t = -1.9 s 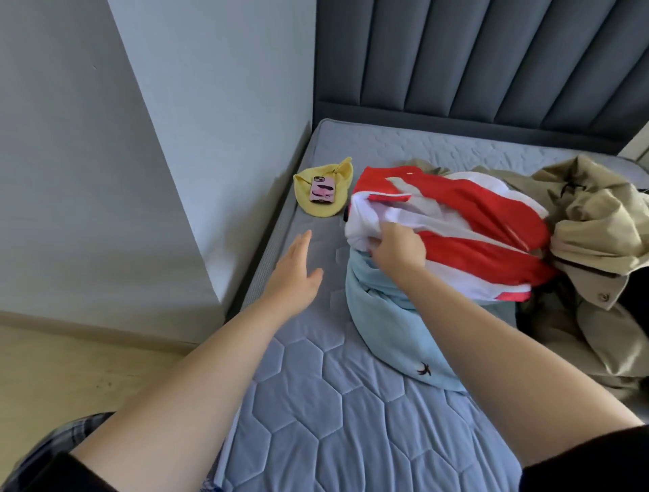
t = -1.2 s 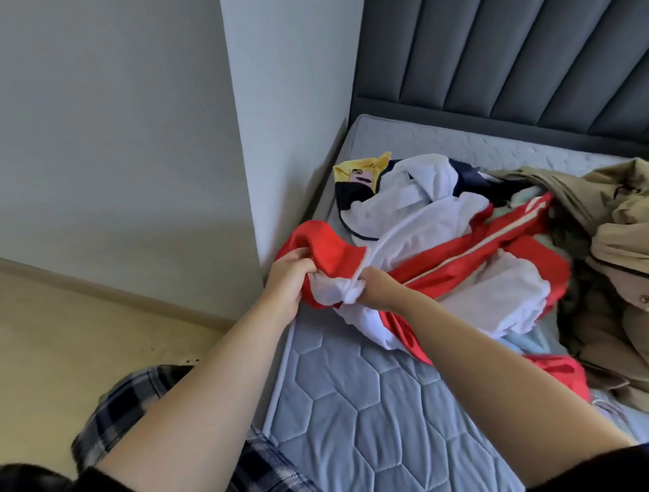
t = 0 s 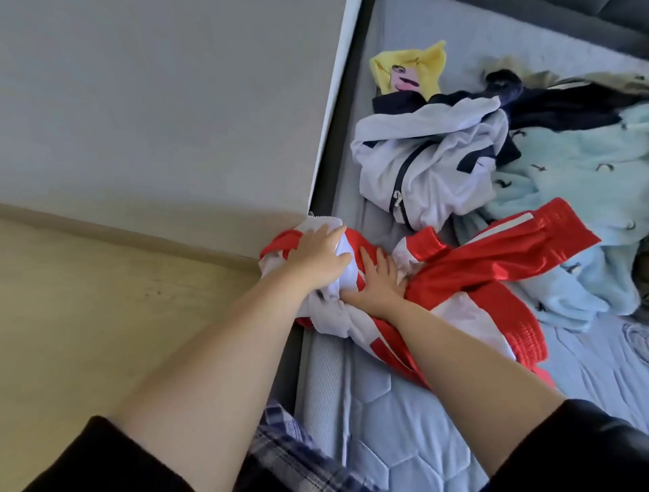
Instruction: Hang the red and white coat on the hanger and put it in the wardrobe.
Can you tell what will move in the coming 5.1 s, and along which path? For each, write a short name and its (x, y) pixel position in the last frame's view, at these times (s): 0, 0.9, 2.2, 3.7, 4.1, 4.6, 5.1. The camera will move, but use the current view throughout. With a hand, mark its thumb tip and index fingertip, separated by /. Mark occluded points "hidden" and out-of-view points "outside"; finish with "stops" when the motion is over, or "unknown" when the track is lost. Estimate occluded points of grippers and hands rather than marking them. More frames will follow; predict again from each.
red and white zip-up coat: (426, 289) (449, 403) (441, 475) outside outside outside hidden
left hand: (345, 249)/(342, 221) (363, 327)/(363, 339) (313, 464)/(313, 481) (357, 443)/(357, 423) (346, 405)/(335, 365) (285, 390)/(272, 434) unknown
right hand: (333, 291)/(363, 246) (381, 362)/(386, 366) (486, 380)/(482, 396) (379, 368)/(384, 344) (381, 374)/(388, 381) (361, 375)/(369, 361) unknown

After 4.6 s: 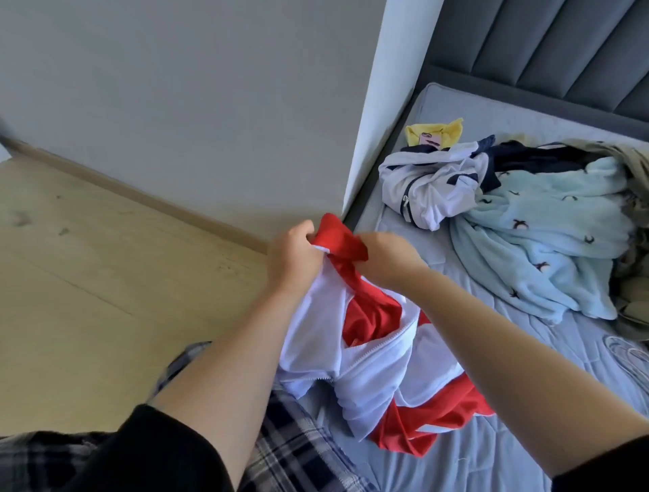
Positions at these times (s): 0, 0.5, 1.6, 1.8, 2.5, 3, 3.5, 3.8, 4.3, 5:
red and white zip-up coat: (375, 345) (295, 160) (99, 176) (146, 178) (141, 186) (106, 197) (103, 129) (164, 175) (270, 118) (466, 281)
left hand: (310, 248)/(301, 247) outside outside outside outside outside outside (6, 18)/(27, 21) outside (401, 92)/(382, 92)
right hand: (353, 256)/(359, 252) outside outside outside outside outside outside (240, 37)/(233, 25) outside (603, 104)/(594, 125)

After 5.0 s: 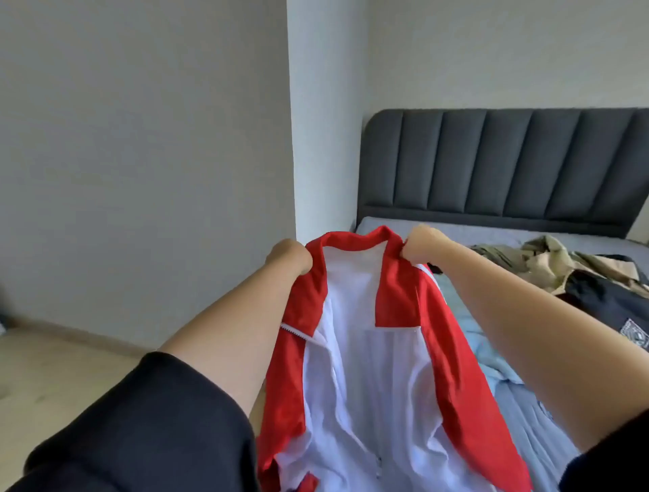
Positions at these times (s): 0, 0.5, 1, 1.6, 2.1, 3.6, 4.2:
red and white zip-up coat: (370, 370) (377, 361) (368, 393) (370, 396) (366, 372) (374, 422) (370, 426)
left hand: (298, 257)/(290, 257) (352, 261)/(331, 242) (302, 416)/(288, 400) (325, 439)/(340, 448) (353, 473)/(345, 416) (405, 467)/(409, 453) (471, 491)/(475, 458)
right hand: (409, 247)/(412, 257) (383, 265)/(395, 237) (355, 432)/(361, 405) (403, 483)/(389, 476) (382, 434)/(398, 412) (464, 452)/(459, 456) outside

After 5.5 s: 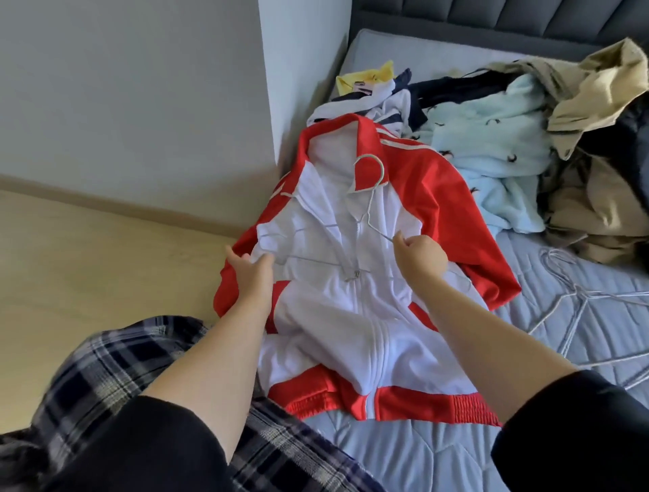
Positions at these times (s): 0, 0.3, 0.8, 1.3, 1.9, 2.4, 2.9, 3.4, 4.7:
red and white zip-up coat: (355, 274) (355, 274) (354, 271) (356, 275) (360, 282) (352, 276) (345, 274) (350, 287) (336, 283)
white wire hanger: (363, 238) (350, 243) (372, 231) (372, 237) (367, 230) (359, 198) (301, 190) (260, 190) (249, 190)
left hand: (268, 260)/(232, 248) (276, 259)/(248, 251) (283, 220)/(287, 218) (299, 196)/(302, 194) (262, 207)/(272, 210) (282, 199)/(293, 188) (264, 205)/(254, 187) (231, 213)/(238, 202) (244, 221)/(245, 225)
right hand: (404, 233)/(408, 259) (368, 244)/(374, 242) (395, 222)/(396, 225) (390, 236)/(391, 238) (387, 222)/(384, 223) (370, 189)/(364, 192) (310, 180)/(302, 190) (331, 197)/(325, 199) (243, 176)/(266, 191)

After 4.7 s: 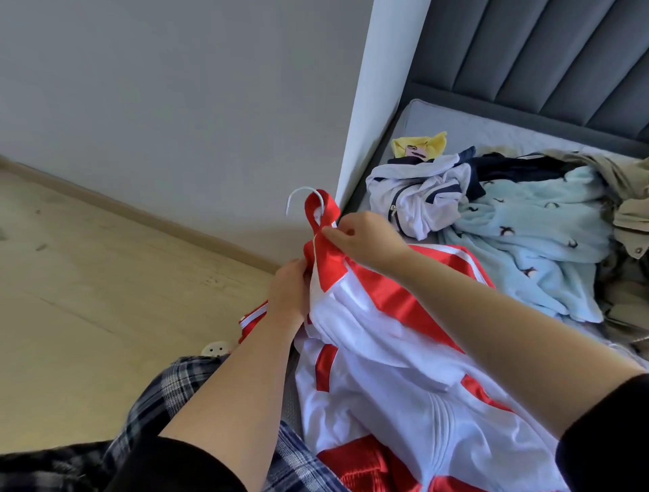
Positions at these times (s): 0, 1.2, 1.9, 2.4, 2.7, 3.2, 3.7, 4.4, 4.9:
red and white zip-up coat: (396, 350) outside outside (82, 167) (91, 168) (100, 152) (105, 197) (74, 200) (133, 196)
white wire hanger: (324, 243) outside outside outside outside outside (68, 13) (95, 34) (104, 4)
left hand: (311, 271)/(310, 275) outside outside outside outside outside outside outside outside
right hand: (326, 232)/(345, 249) outside outside outside outside outside outside (101, 30)/(124, 41) outside

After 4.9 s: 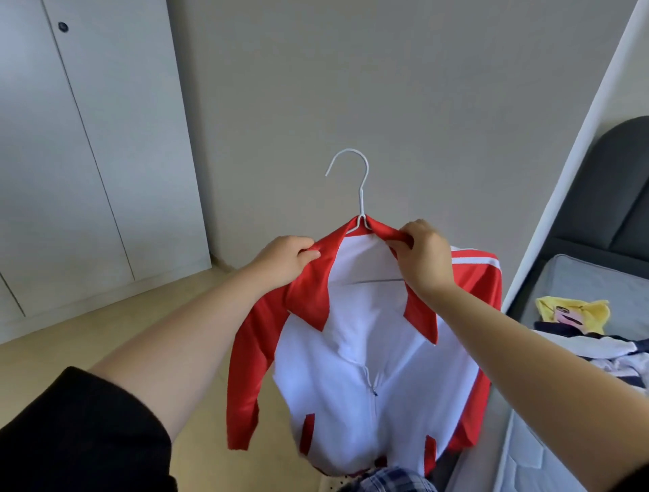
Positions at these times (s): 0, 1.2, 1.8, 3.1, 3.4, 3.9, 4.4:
red and white zip-up coat: (365, 355) outside outside outside outside outside outside
white wire hanger: (362, 233) outside outside (559, 394) stops
left hand: (314, 252)/(299, 261) outside (603, 344)/(584, 340) outside outside outside outside

